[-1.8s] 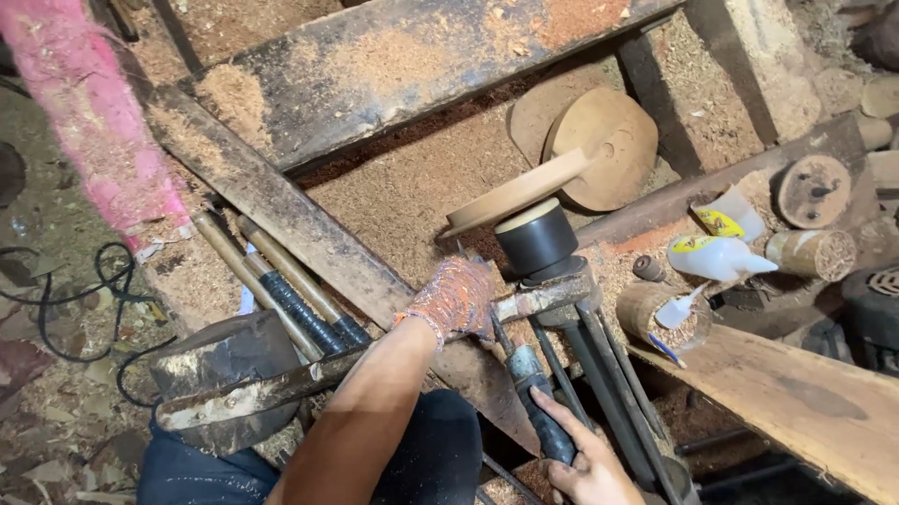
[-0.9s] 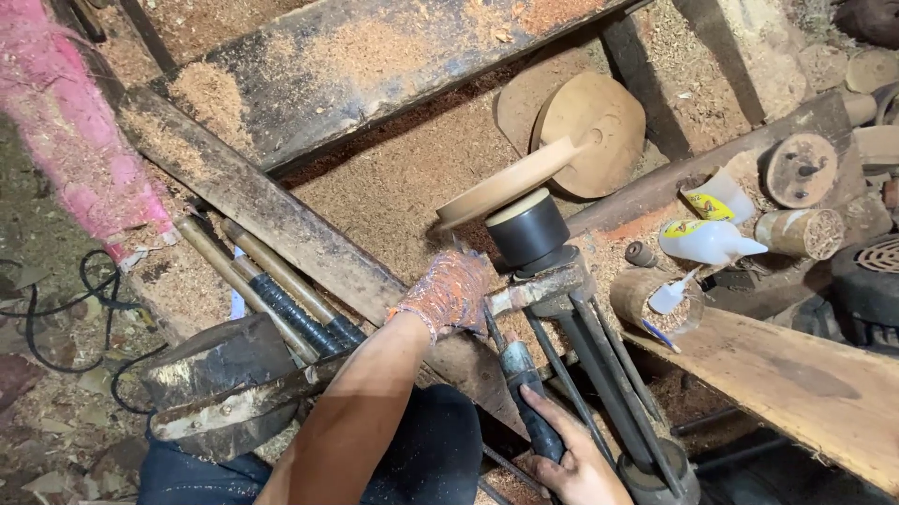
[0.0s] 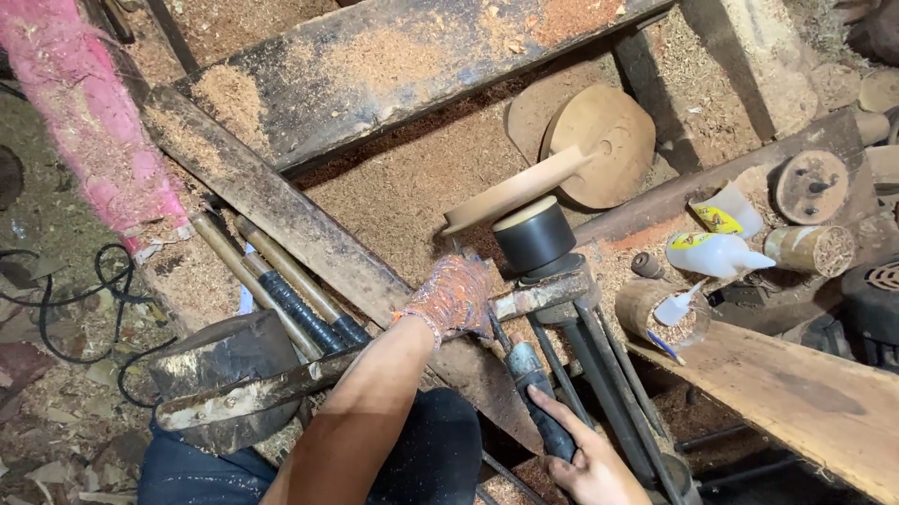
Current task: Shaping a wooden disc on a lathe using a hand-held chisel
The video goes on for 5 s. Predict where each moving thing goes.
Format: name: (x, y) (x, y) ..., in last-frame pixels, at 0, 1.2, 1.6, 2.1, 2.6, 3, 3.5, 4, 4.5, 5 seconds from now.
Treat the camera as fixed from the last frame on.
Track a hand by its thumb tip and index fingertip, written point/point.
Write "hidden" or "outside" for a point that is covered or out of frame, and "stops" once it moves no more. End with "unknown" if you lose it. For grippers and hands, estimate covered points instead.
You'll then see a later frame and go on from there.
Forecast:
chisel with black wrapped handle: (525, 366) (531, 361) (520, 367) (521, 365) (523, 362) (526, 363) (529, 362) (525, 363) (517, 368) (525, 387)
left hand: (495, 334)/(477, 291) (494, 335)/(467, 302) (487, 339)/(471, 307) (491, 335)/(477, 292) (492, 334)/(472, 295) (489, 335)/(469, 302) (494, 337)/(469, 296) (489, 317)/(473, 295) (487, 331)/(473, 299) (469, 318)/(476, 300)
right hand: (554, 463)/(526, 388) (563, 453)/(536, 384) (533, 456)/(524, 392) (544, 458)/(525, 390) (550, 452)/(527, 387) (558, 453)/(530, 387) (561, 451)/(535, 386) (561, 461)/(530, 390) (539, 468)/(519, 394) (533, 483)/(544, 408)

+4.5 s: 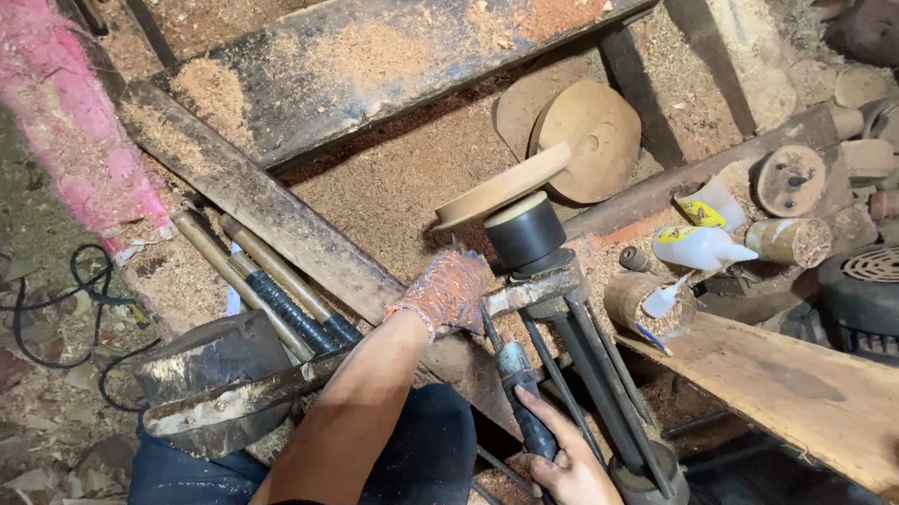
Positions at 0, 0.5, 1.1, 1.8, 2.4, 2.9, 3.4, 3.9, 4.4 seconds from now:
chisel with black wrapped handle: (514, 365) (522, 383) (501, 381) (508, 380) (513, 378) (516, 377) (520, 377) stops
left hand: (483, 329)/(468, 297) (464, 316)/(471, 298) (466, 320)/(471, 296) (472, 325)/(475, 299) (475, 325)/(474, 297) (480, 326)/(472, 293) (483, 337)/(470, 302) (475, 327)/(468, 302) (478, 322)/(470, 297)
right hand: (538, 463)/(517, 391) (533, 478)/(542, 404) (492, 468)/(517, 394) (503, 470)/(516, 401) (510, 469)/(519, 403) (522, 470)/(523, 401) (530, 464)/(523, 399) (540, 467)/(529, 402) (547, 465)/(533, 398)

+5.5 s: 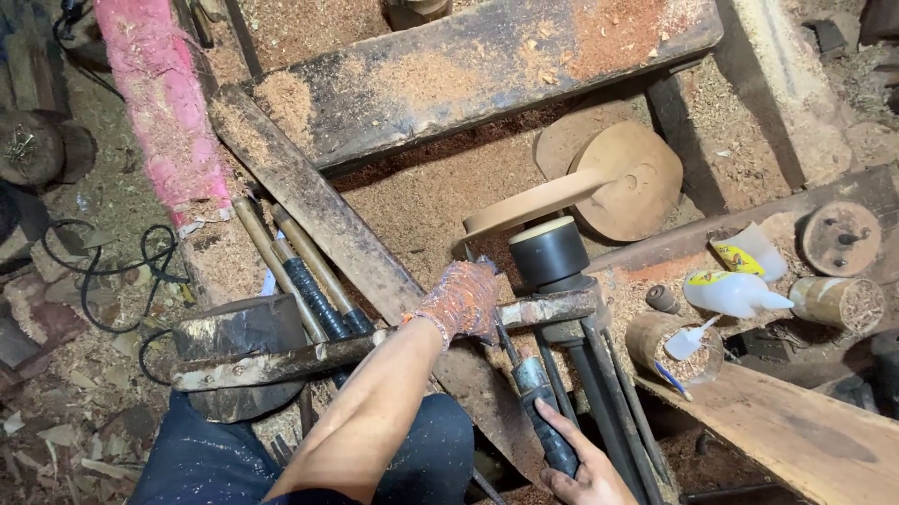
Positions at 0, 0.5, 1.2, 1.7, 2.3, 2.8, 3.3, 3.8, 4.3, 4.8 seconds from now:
left hand: (498, 343)/(484, 299) (498, 345)/(480, 302) (491, 338)/(480, 302) (489, 333)/(484, 298) (490, 334)/(481, 303) (484, 325)/(483, 300) (480, 317)/(484, 299) (490, 333)/(481, 298) (496, 342)/(481, 301) (494, 344)/(484, 298)
right hand: (541, 469)/(534, 402) (545, 468)/(537, 403) (529, 476)/(531, 405) (516, 469)/(524, 405) (523, 467)/(526, 405) (522, 468)/(526, 403) (524, 470)/(529, 403) (533, 473)/(531, 402) (536, 471)/(533, 402) (540, 467)/(537, 401)

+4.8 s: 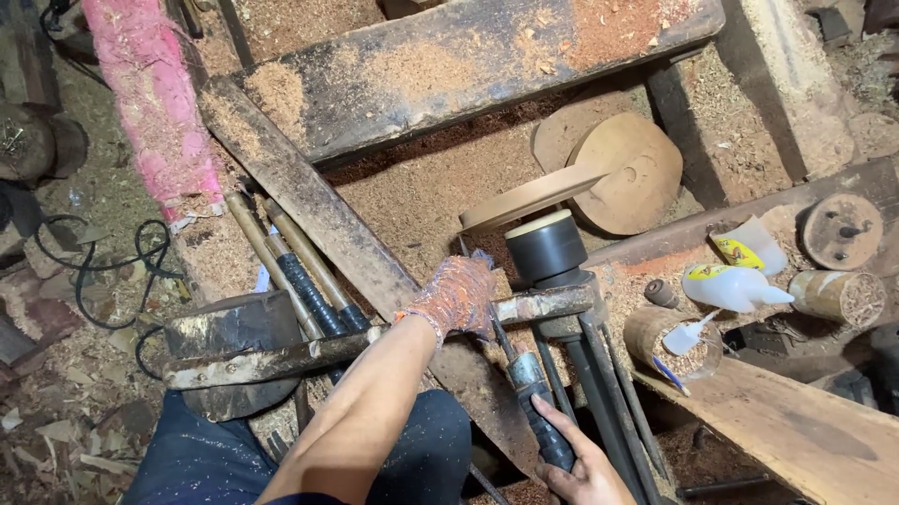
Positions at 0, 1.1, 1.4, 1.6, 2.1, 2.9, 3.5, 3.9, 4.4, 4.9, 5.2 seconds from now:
chisel with black wrapped handle: (525, 375) (518, 375) (518, 375) (519, 374) (520, 374) (503, 375) (514, 377) (517, 373) (509, 376) stops
left hand: (490, 340)/(480, 293) (486, 331)/(478, 294) (486, 330)/(481, 295) (488, 335)/(481, 293) (490, 337)/(491, 290) (479, 316)/(490, 284) (487, 332)/(498, 278) (488, 333)/(486, 288) (489, 333)/(495, 283) (488, 320)/(493, 284) (487, 320)/(504, 280)
right hand: (535, 465)/(533, 398) (517, 464)/(522, 399) (520, 474)/(525, 399) (522, 474)/(528, 402) (527, 469)/(525, 399) (486, 469)/(509, 401) (506, 468)/(519, 401) (522, 466)/(522, 403) (496, 468)/(514, 400) (488, 450)/(501, 396) (497, 465)/(510, 402)

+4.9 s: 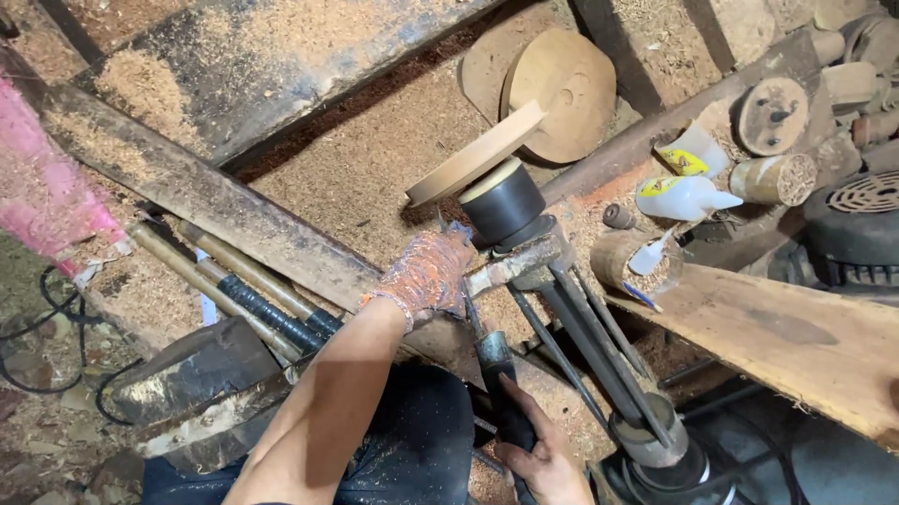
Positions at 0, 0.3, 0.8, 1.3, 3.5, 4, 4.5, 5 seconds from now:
chisel with black wrapped handle: (493, 352) (497, 352) (504, 348) (507, 348) hidden hidden hidden (338, 423)
tool rest, metal bar on wooden block: (284, 382) (284, 382) (284, 382) (284, 382) (263, 384) (131, 370) (190, 129) (239, 127)
left hand: (463, 297)/(459, 259) (462, 296)/(469, 250) (467, 313)/(461, 256) (470, 318)/(451, 270) (215, 440)/(247, 369) outside/(56, 423) (155, 183)/(170, 179) (319, 251)/(346, 221)
right hand: (499, 439)/(497, 377) (510, 445)/(506, 379) (523, 439)/(514, 375) (530, 437)/(521, 369) unknown

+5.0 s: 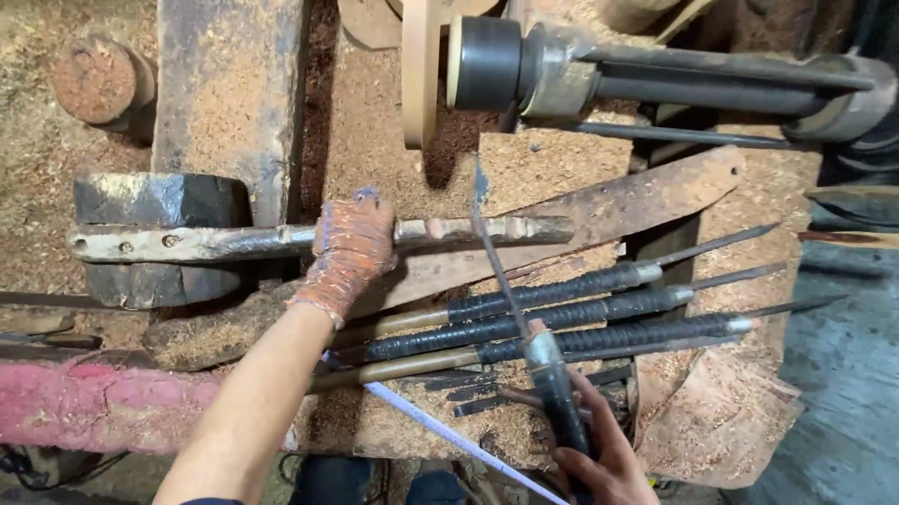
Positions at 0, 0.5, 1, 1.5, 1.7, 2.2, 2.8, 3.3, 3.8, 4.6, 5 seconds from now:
chisel with black wrapped handle: (544, 353) (507, 298) (505, 281) (510, 280) (511, 278) (513, 272) (513, 275) (512, 275) (518, 278) (515, 284) (512, 286)
left hand: (394, 257)/(387, 215) (451, 219)/(472, 200) (447, 220)/(454, 206) (451, 226)/(453, 199) (454, 222)/(452, 208) (454, 223)/(451, 201) (455, 226)/(452, 205) (452, 231)/(453, 198) (437, 236)/(437, 207) (430, 265)/(430, 242) (425, 268)/(424, 246)
right hand: (552, 456)/(568, 373) (512, 391)/(530, 315) (521, 366)/(523, 308) (531, 357)/(525, 306) (533, 350)/(525, 302) (537, 346)/(526, 296) (534, 343)/(526, 297) (531, 345)/(524, 297) (541, 342)/(530, 296) (535, 345)/(525, 302) (525, 336)/(517, 307)

